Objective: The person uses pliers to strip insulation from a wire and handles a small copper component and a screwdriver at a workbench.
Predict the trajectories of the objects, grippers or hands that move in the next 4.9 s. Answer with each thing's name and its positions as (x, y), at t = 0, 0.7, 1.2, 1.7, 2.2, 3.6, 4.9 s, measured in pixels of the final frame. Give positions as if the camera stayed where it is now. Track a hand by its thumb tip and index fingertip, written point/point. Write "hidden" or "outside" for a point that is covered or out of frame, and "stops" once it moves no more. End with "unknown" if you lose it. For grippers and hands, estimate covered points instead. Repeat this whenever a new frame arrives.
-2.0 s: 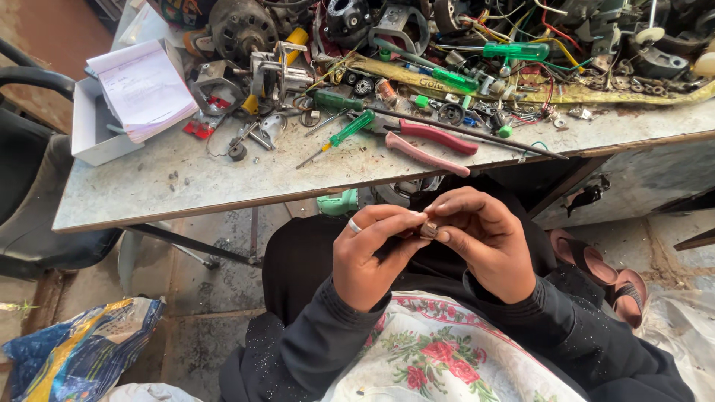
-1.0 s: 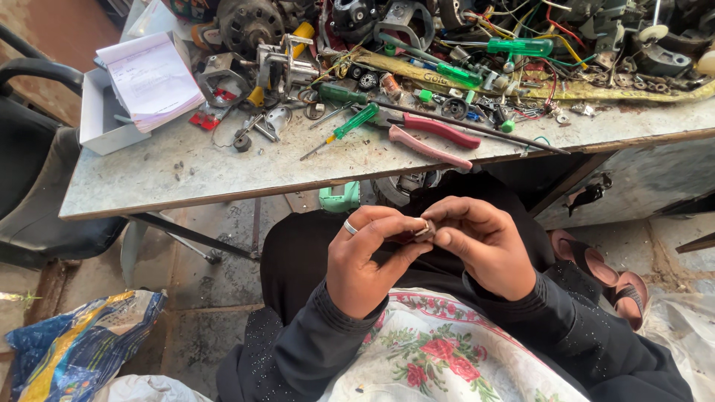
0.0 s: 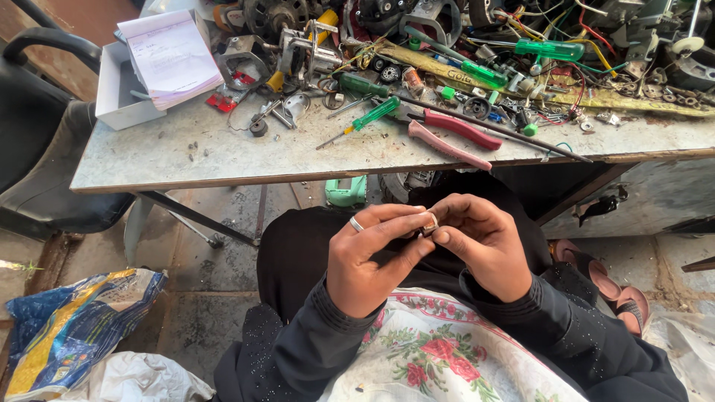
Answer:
small copper coil component: (429, 224) (426, 224) (434, 231) (437, 234) (435, 237) (438, 231) (443, 238)
left hand: (427, 240)/(424, 218) (411, 230)/(412, 216) (433, 244)/(440, 215) (434, 247)/(438, 221) (436, 249)/(439, 224) (431, 244)/(434, 213) (433, 250)/(437, 235)
right hand: (439, 234)/(434, 215) (440, 242)/(444, 221) (448, 240)/(455, 221) (448, 246)/(457, 224) (444, 245)/(457, 230) (441, 244)/(451, 218) (450, 241)/(457, 227)

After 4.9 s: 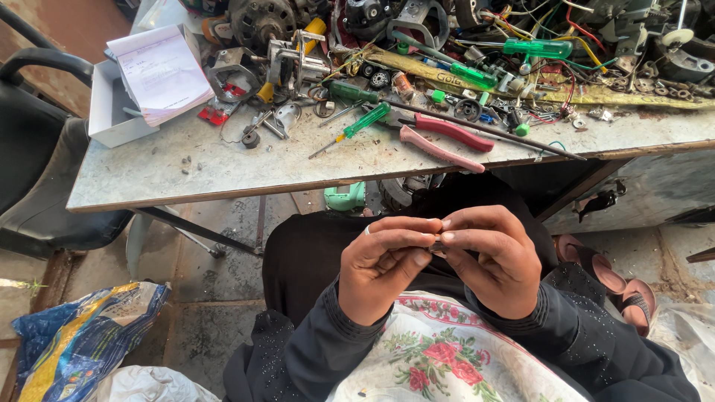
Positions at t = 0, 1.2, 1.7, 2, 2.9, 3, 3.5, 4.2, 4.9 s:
small copper coil component: (437, 242) (440, 252) (406, 205) (397, 194) (377, 133) stops
left hand: (426, 256)/(428, 241) (431, 265)/(427, 247) (396, 217)/(400, 192) (394, 205)/(396, 182) (286, 143)/(286, 139) (234, 146)/(224, 132) (207, 160)/(203, 160) (588, 375)/(627, 323) (401, 112)/(396, 83)
right hand: (443, 247)/(448, 233) (445, 266)/(445, 241) (452, 219)/(455, 188) (434, 210)/(432, 189) (424, 192)/(422, 173) (429, 186)/(427, 169) (443, 188)/(443, 168) (515, 203)/(523, 183) (552, 225)/(562, 206)

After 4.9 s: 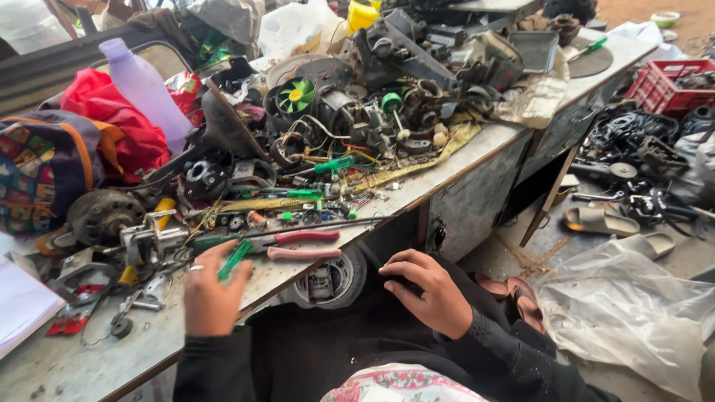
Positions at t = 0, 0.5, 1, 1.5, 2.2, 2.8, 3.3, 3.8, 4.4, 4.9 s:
small copper coil component: (238, 286) (238, 286) (232, 284) (213, 276) (274, 278) (309, 296) (314, 304) (309, 300) (282, 296) (308, 291)
pliers with pink and red handles: (290, 245) (290, 245) (283, 253) (290, 248) (372, 325) (377, 347) (373, 346) (380, 336) (418, 322) (393, 312)
small green screwdriver with yellow collar: (223, 274) (223, 274) (223, 274) (218, 277) (206, 282) stops
left hand: (246, 262)/(231, 242) (228, 291)/(214, 276) (236, 290)/(227, 277) (219, 281)/(212, 269) (264, 289)/(265, 265) (306, 313)/(291, 283) (318, 317)/(301, 293) (311, 315)/(297, 289) (269, 313)/(277, 282) (300, 301)/(300, 280)
right hand: (388, 287)/(384, 271) (332, 275)/(327, 261) (287, 257)/(278, 244) (300, 244)/(283, 232) (366, 353)/(348, 304) (378, 371)/(354, 318) (407, 346)/(355, 315) (402, 322)/(355, 318) (431, 320)/(385, 292) (403, 320)/(383, 283)

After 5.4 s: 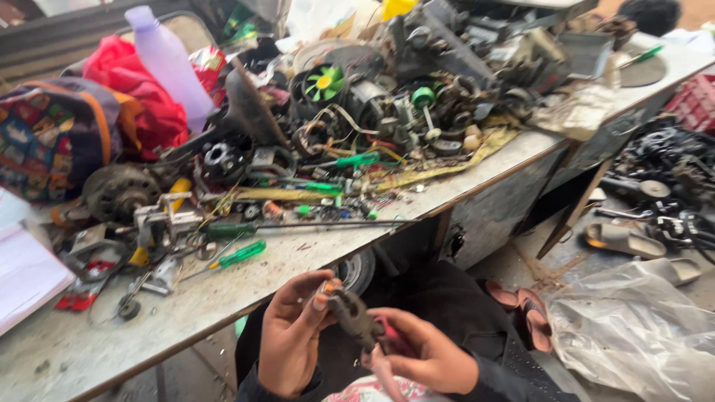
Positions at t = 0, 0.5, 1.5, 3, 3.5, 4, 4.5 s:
small copper coil component: (330, 288) (312, 289) (299, 288) (258, 339) (256, 341) (264, 340) (264, 334)
pliers with pink and red handles: (375, 344) (368, 347) (367, 340) (339, 368) (343, 371) (347, 375) (353, 360)
left hand: (319, 297)/(325, 276) (304, 293)/(310, 276) (290, 293)/(293, 274) (270, 354)/(256, 332) (264, 356)/(256, 328) (256, 353)/(262, 321) (250, 346)/(261, 316)
right hand: (382, 365)/(365, 315) (390, 368)/(360, 321) (392, 368)/(356, 316) (340, 396)/(320, 340) (348, 391)/(322, 342) outside/(319, 360) (366, 390)/(324, 348)

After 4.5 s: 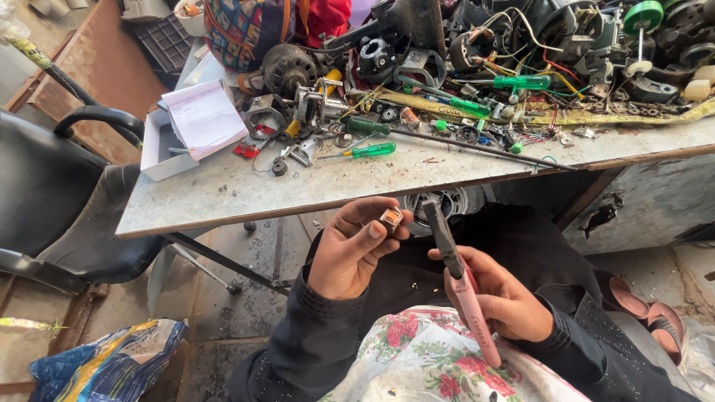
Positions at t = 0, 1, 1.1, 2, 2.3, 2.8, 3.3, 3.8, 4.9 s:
small copper coil component: (391, 219) (361, 205) (363, 201) (377, 169) (382, 158) stops
pliers with pink and red handles: (460, 277) (444, 257) (450, 255) (459, 240) (463, 246) (462, 255) (475, 240) (527, 241) (583, 288)
left hand: (378, 223)/(391, 203) (357, 220)/(351, 196) (357, 217)/(351, 195) (388, 184)/(382, 182) (373, 178)/(369, 173) (267, 187)/(259, 184) unknown
right hand: (466, 307)/(434, 256) (453, 287)/(437, 242) (461, 284)/(441, 239) (463, 266)/(454, 224) (466, 270)/(453, 234) (465, 270)/(457, 234) (476, 259)/(468, 229) (521, 266)/(516, 225) (577, 318)/(591, 272)

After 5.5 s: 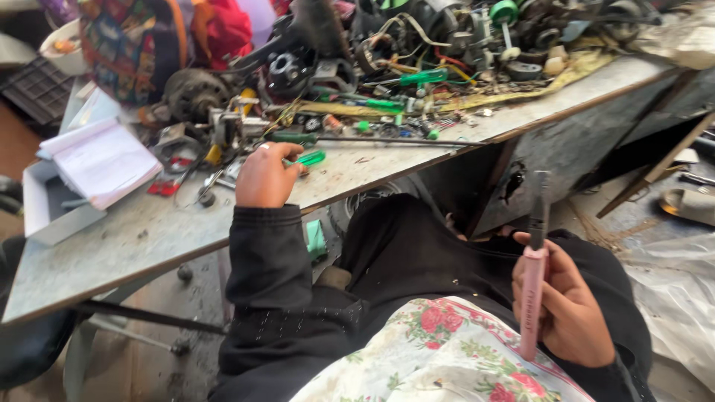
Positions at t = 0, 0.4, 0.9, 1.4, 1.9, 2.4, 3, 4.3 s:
small copper coil component: (304, 172) (301, 174) (374, 159) (342, 175) (314, 177) stops
pliers with pink and red handles: (535, 257) (542, 260) (531, 265) (473, 250) (420, 238) (404, 219) (408, 211) (418, 201)
left hand: (302, 167)/(298, 150) (303, 183)/(299, 170) (376, 167)/(378, 149) (347, 184)/(340, 169) (319, 184)/(311, 176) (318, 188)/(309, 174) (301, 170)/(297, 156) (280, 172)/(253, 165)
right hand: (531, 282)/(521, 236) (538, 284)/(526, 238) (530, 287)/(518, 246) (500, 252)/(455, 241) (445, 243)/(414, 236) (418, 229)/(394, 214) (417, 223)/(394, 208) (428, 210)/(403, 201)

